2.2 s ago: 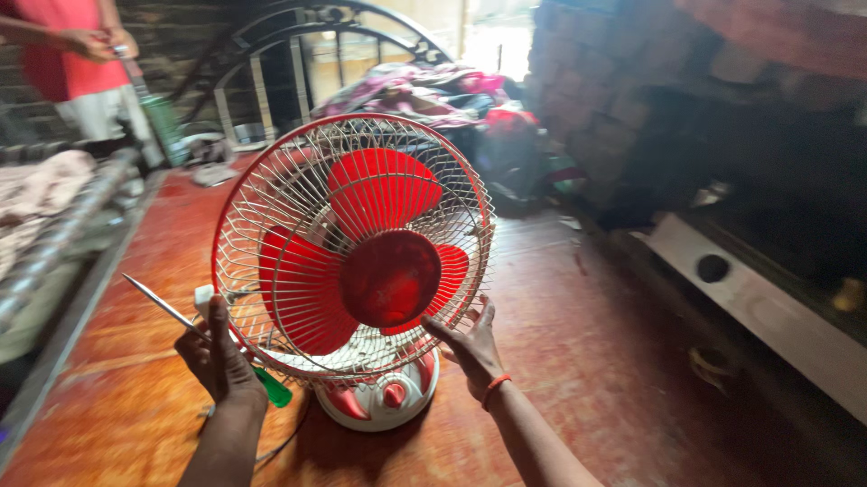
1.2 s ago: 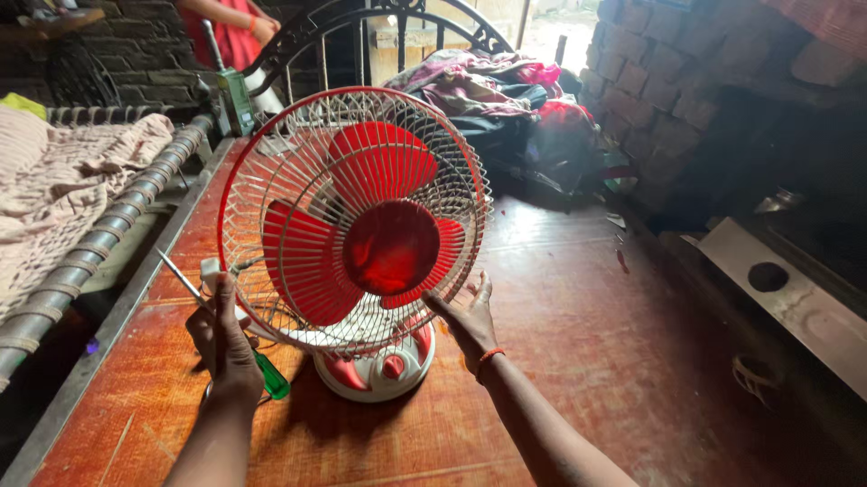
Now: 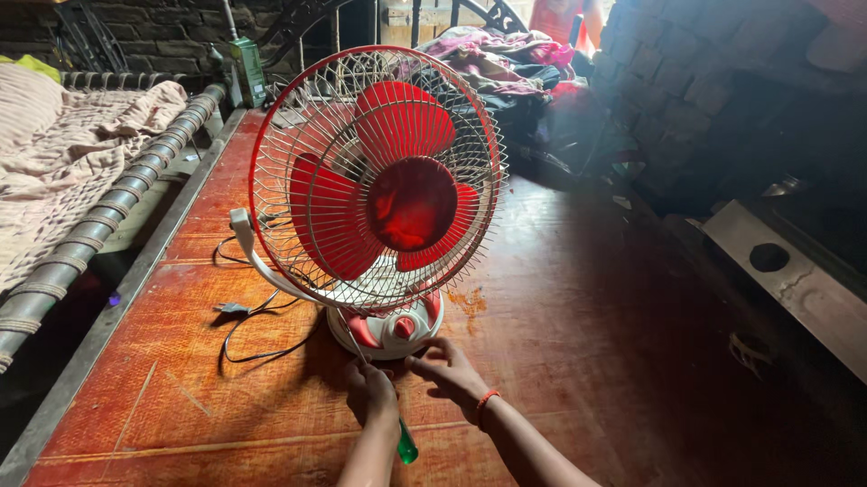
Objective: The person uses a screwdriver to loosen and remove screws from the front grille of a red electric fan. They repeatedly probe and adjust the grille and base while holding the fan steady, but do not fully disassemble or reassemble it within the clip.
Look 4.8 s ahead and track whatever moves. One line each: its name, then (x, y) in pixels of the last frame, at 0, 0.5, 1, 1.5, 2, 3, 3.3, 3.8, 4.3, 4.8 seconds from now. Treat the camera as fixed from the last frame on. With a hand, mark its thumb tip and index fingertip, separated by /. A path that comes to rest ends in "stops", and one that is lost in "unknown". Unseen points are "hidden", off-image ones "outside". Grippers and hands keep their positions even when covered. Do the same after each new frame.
green-handled screwdriver: (379, 398) (390, 394) (400, 382) (417, 373) (427, 365) (431, 368) (421, 382) (374, 390) (291, 388) (223, 376)
left hand: (366, 366)/(371, 359) (374, 365)/(379, 366) (381, 359)/(381, 364) (379, 349)/(371, 349) (378, 335)/(362, 333) (334, 312)/(305, 295) (355, 330)/(351, 336) (393, 392)/(393, 410) (294, 389)/(287, 387) (208, 391)/(234, 356)
right hand: (412, 360)/(423, 347) (404, 402)/(398, 386) (415, 400)/(403, 384) (435, 390)/(424, 383) (444, 380)/(435, 378) (432, 375)/(439, 384) (424, 385)/(425, 397) (380, 413)/(381, 406) (382, 353)/(384, 348) (387, 333)/(396, 325)

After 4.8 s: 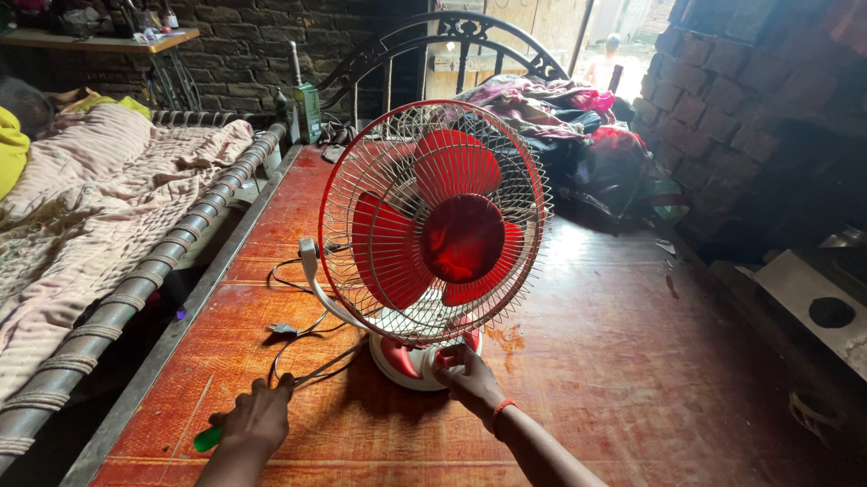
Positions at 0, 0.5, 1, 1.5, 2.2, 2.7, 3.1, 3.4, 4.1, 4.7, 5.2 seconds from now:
green-handled screwdriver: (278, 395) (288, 382) (296, 372) (295, 365) (294, 348) (302, 329) (303, 328) (303, 329) (305, 329) (302, 337) (300, 340)
left hand: (265, 409)/(288, 377) (270, 396)/(296, 364) (276, 389)/(311, 352) (280, 384)/(307, 351) (278, 357)/(298, 331) (286, 336)/(310, 322) (285, 334)/(315, 319) (289, 337)/(319, 322) (292, 334)/(315, 324) (296, 340)/(313, 338) (312, 354)/(316, 340)
right hand: (433, 365)/(440, 357) (434, 367)/(441, 358) (434, 365)/(440, 358) (435, 363)/(442, 356) (464, 343)/(481, 345) (499, 312)/(493, 323) (496, 310)/(482, 322) stops

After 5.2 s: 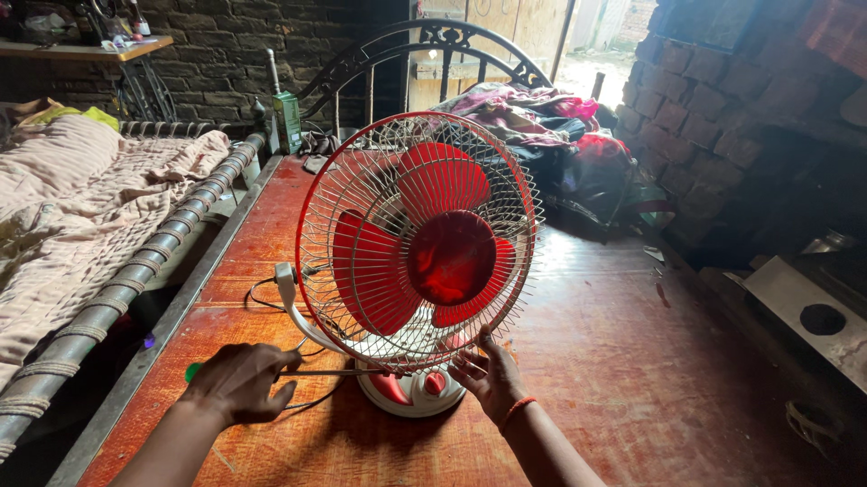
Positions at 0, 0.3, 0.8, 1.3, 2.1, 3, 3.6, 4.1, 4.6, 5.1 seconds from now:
green-handled screwdriver: (276, 372) (278, 371) (278, 363) (278, 376) (280, 362) (279, 368) (279, 372) (280, 375) (280, 362) (285, 355)
left hand: (289, 387)/(294, 371) (277, 382)/(284, 371) (272, 374)/(288, 381) (289, 388)/(292, 366) (269, 376)/(281, 377) (283, 366)/(302, 374) (302, 369)/(296, 388) (271, 385)/(276, 388) (276, 371)/(283, 334) (270, 362)/(268, 341)

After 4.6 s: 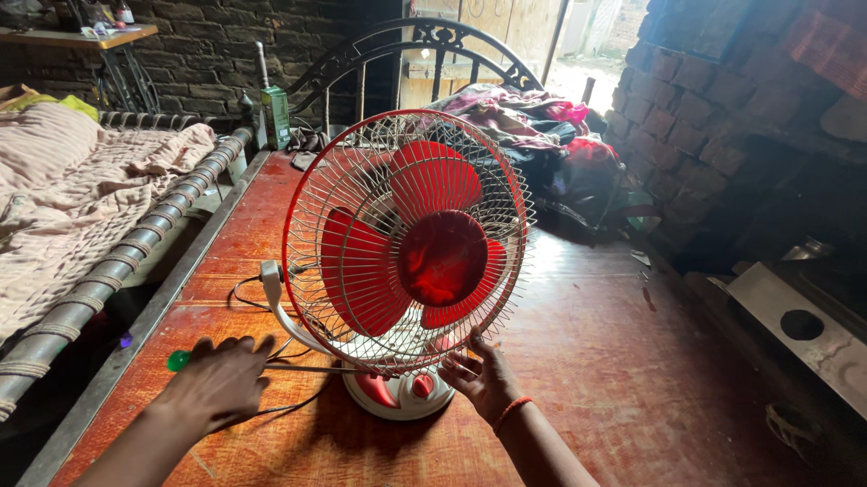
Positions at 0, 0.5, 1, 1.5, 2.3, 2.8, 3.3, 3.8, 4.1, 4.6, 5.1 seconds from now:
left hand: (261, 374)/(269, 337) (255, 365)/(253, 344) (262, 354)/(243, 364) (256, 387)/(230, 364) (261, 364)/(243, 358) (258, 363)/(246, 343) (267, 367)/(241, 344) (253, 372)/(247, 365) (244, 396)/(236, 368) (247, 369)/(241, 371) (263, 387)/(245, 369)

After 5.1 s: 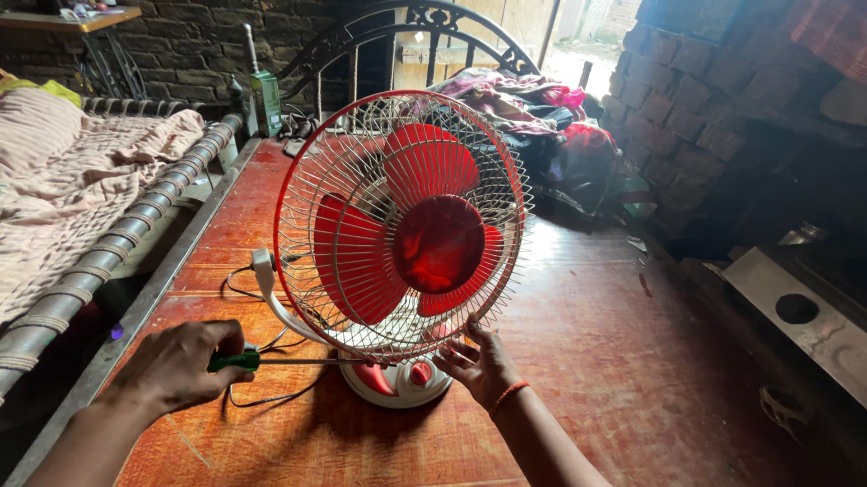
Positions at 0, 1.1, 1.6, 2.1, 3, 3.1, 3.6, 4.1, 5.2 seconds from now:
left hand: (252, 376)/(234, 357) (256, 358)/(225, 371) (252, 369)/(234, 360) (257, 361)/(228, 375) (263, 378)/(239, 363) (254, 370)/(225, 379) (259, 371)/(225, 372) (258, 371)/(229, 381) (253, 371)/(234, 361)
right hand: (469, 318)/(468, 330) (471, 320)/(469, 324) (403, 313)/(443, 243) (404, 327)/(411, 254) stops

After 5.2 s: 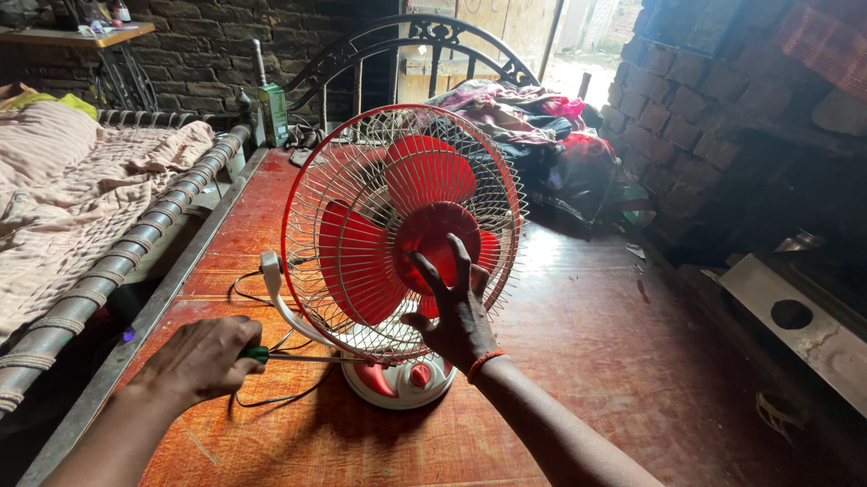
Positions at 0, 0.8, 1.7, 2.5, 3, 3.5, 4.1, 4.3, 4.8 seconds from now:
green-handled screwdriver: (272, 356) (272, 351) (273, 345) (266, 370) (267, 375) (268, 362) stops
left hand: (263, 366)/(245, 357) (264, 341)/(244, 358) (261, 340)/(263, 323) (278, 369)/(253, 367) (264, 385)/(251, 371) (254, 355)/(256, 363) (253, 355)/(250, 361) (253, 351)/(259, 350) (259, 354)/(255, 357)

